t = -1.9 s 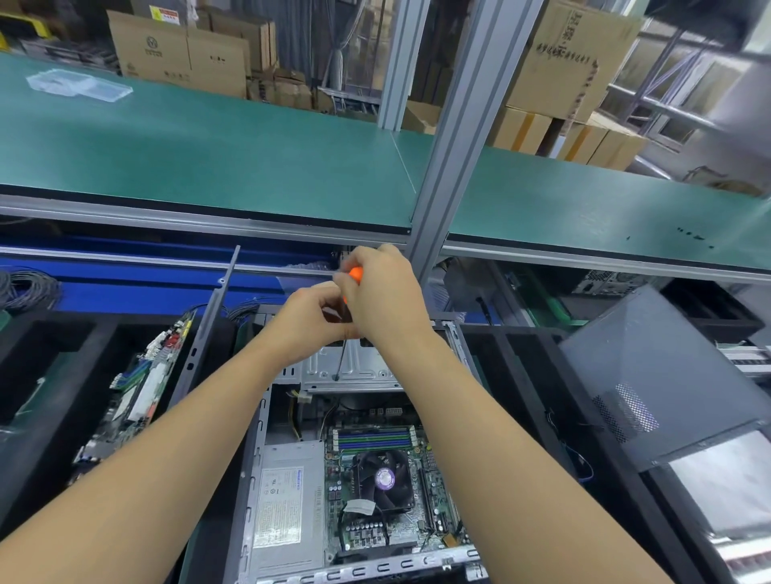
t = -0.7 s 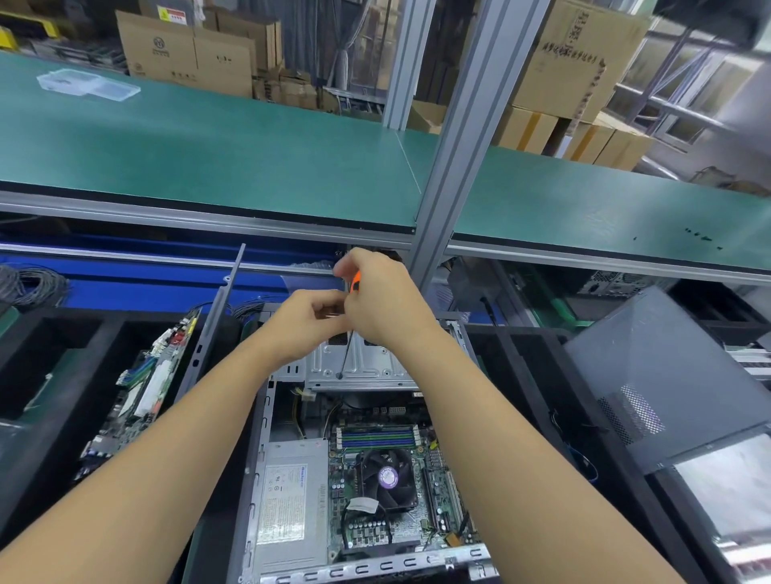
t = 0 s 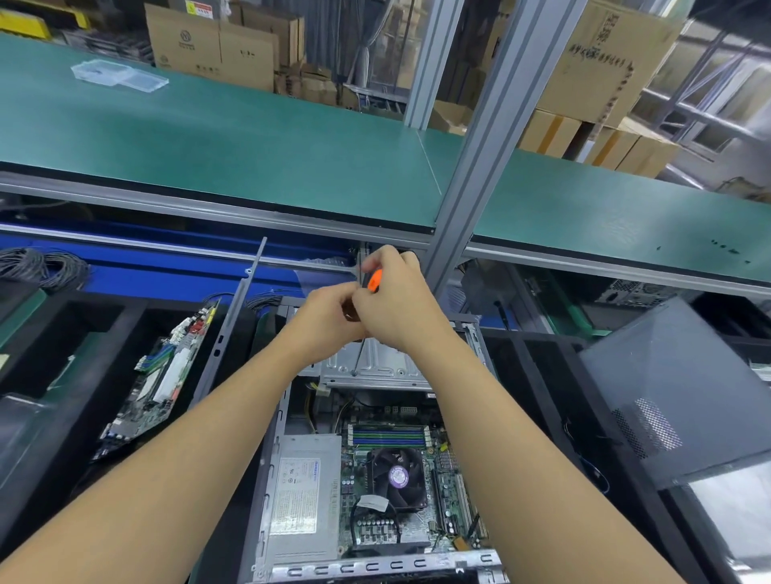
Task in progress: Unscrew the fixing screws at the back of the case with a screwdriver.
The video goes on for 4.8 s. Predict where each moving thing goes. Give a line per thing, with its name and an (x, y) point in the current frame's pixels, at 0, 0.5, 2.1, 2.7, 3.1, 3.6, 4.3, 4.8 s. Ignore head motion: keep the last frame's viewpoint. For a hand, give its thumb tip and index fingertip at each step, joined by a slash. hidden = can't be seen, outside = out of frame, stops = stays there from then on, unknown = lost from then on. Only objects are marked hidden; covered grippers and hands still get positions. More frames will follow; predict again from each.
orange-handled long screwdriver: (366, 315) (369, 316) (409, 287) (529, 294) (674, 367) outside (629, 342) (268, 357)
left hand: (369, 322)/(369, 320) (320, 310)/(338, 300) (343, 422)/(340, 436) (420, 392)/(433, 401) (555, 424)/(553, 442) (596, 531)/(601, 539) (584, 353)/(596, 356) (308, 373)/(311, 341)
right hand: (364, 287)/(361, 270) (366, 278)/(379, 271) (418, 231)/(427, 221) (577, 225)/(605, 231) (736, 332)/(763, 343) outside (661, 350)/(686, 354) (317, 400)/(328, 383)

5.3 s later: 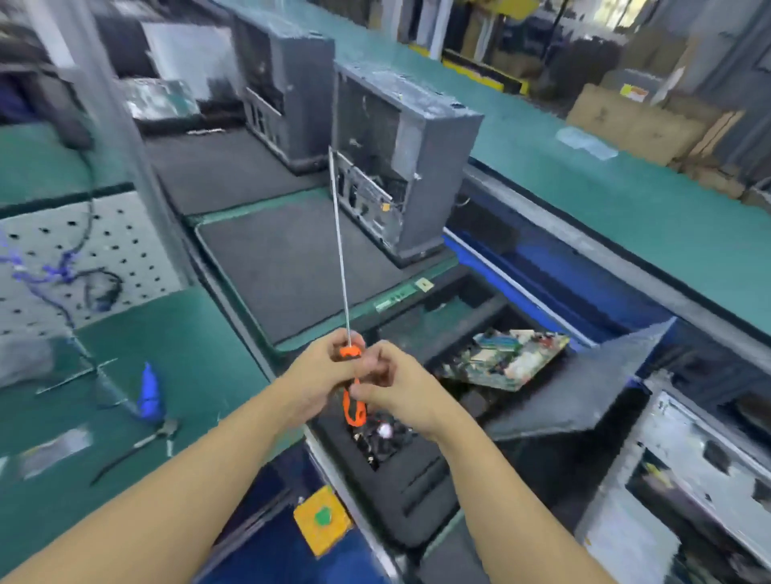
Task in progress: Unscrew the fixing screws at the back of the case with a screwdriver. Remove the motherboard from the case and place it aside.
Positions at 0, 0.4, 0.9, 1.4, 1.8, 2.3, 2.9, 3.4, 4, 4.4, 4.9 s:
orange-handled long screwdriver: (348, 331) (212, 388) (199, 419) (217, 400) (217, 400) hidden hidden hidden hidden hidden hidden
left hand: (380, 370)/(364, 351) (231, 402)/(240, 408) (199, 461)/(215, 444) (252, 375)/(266, 365) (484, 354)/(512, 348) (736, 491)/outside (705, 543)/(698, 556) (708, 541)/(700, 543) (706, 542)/(703, 552) outside outside
right hand: (357, 392)/(368, 373) (227, 432)/(229, 416) (196, 462)/(187, 449) (285, 393)/(269, 391) (495, 384)/(490, 381) (770, 543)/(762, 537) outside/(680, 580) outside/(690, 547) outside outside outside

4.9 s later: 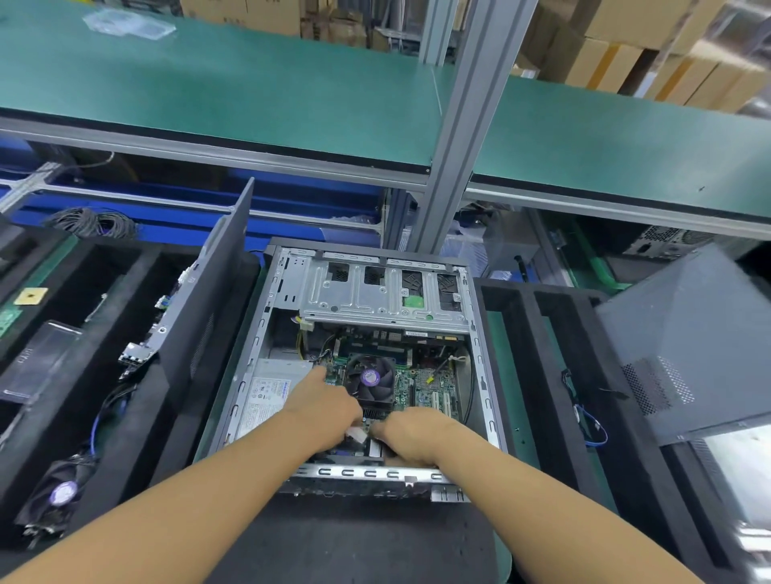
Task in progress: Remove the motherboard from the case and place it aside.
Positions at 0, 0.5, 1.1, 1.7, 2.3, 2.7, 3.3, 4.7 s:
green motherboard with black CPU fan: (383, 401) (381, 403) (380, 402) (378, 405) (374, 385) (376, 386) (375, 382) (378, 388)
left hand: (334, 420)/(343, 420) (304, 431)/(308, 444) (331, 426)/(323, 424) (340, 433)/(328, 422) (325, 414)/(296, 428) (325, 419)/(325, 396) (320, 415)/(321, 388) (311, 428)/(313, 407)
right hand: (387, 440)/(384, 428) (385, 449)/(389, 437) (381, 439)/(382, 429) (377, 436)/(371, 434) (380, 417)/(386, 396) (376, 414)/(387, 401) (376, 419)/(390, 396) (380, 434)/(391, 415)

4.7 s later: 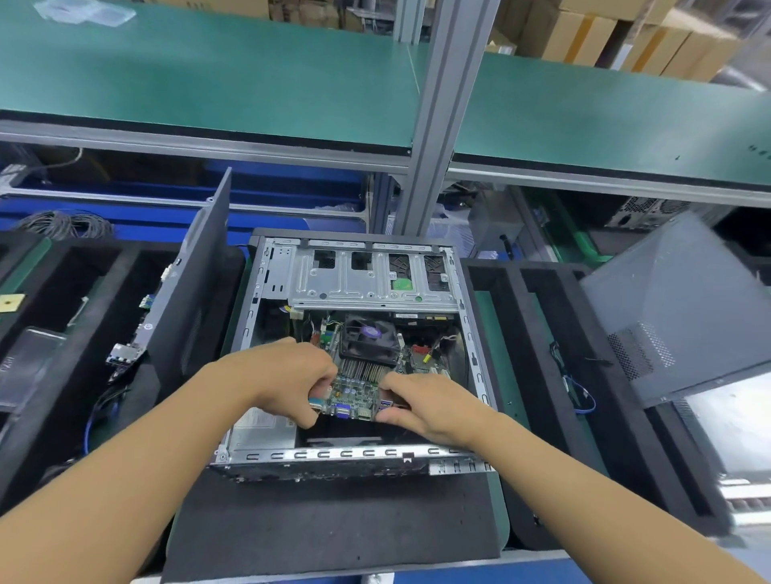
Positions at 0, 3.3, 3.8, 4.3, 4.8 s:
green motherboard with black CPU fan: (371, 370) (365, 379) (362, 383) (364, 371) (369, 366)
left hand: (308, 414)/(308, 393) (419, 467)/(415, 463) (286, 323)/(294, 319) (295, 334)/(286, 361) (312, 333)/(304, 339)
right hand: (375, 414)/(386, 395) (385, 412)/(389, 409) (363, 417)/(390, 400) (360, 406)/(390, 389) (363, 405)/(389, 393)

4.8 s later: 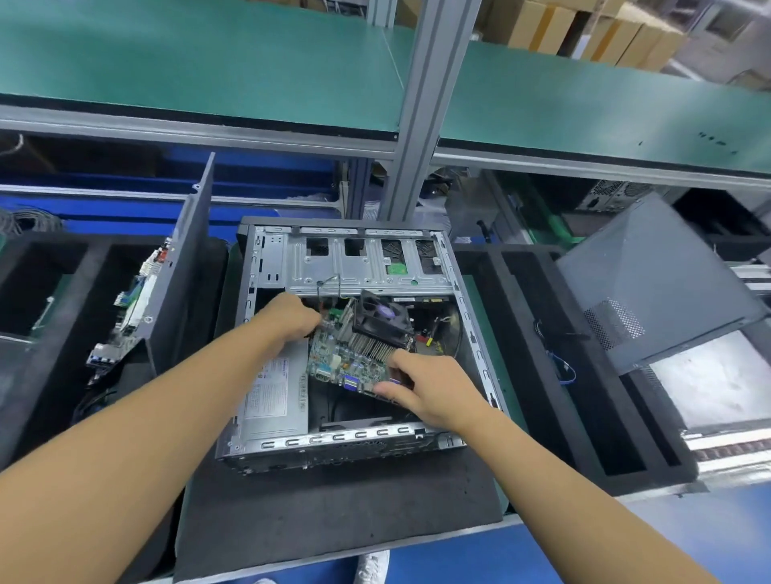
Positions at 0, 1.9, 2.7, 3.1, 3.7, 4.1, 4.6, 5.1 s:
green motherboard with black CPU fan: (373, 349) (369, 348) (370, 353) (375, 351) (403, 366) (409, 365) (407, 366) (405, 358)
left hand: (312, 321)/(304, 327) (297, 327)/(301, 333) (329, 310)/(315, 298) (409, 440)/(430, 347) (412, 409)/(407, 378) (411, 412)/(407, 385) (406, 419)/(403, 392) (406, 419)/(403, 391)
right hand: (377, 386)/(396, 374) (384, 387)/(389, 379) (388, 387)/(385, 377) (398, 397)/(391, 382) (467, 372)/(455, 374) (453, 398)/(453, 406) (428, 402)/(426, 406) (433, 396)/(432, 399)

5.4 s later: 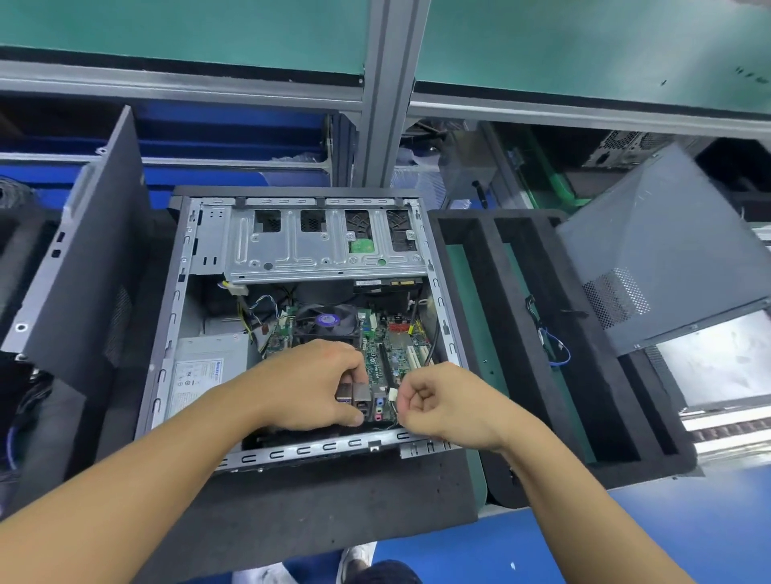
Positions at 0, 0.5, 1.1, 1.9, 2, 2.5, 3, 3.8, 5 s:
green motherboard with black CPU fan: (359, 356) (366, 352) (365, 355) (362, 357) (360, 351) (346, 341) (346, 334) (488, 258) (584, 356)
left hand: (365, 419)/(358, 389) (363, 396)/(355, 376) (363, 393)/(362, 370) (355, 360)/(365, 344) (357, 346)/(364, 337) (363, 307)/(374, 280) (350, 299)/(359, 235) (268, 18)/(279, 70) (487, 338)/(498, 310)
right hand: (406, 419)/(404, 421) (425, 415)/(430, 394) (408, 411)/(390, 390) (441, 399)/(435, 395) (438, 388)/(439, 381) (373, 291)/(390, 301) (305, 248)/(353, 290) (569, 77)/(514, 142) (637, 417)/(653, 391)

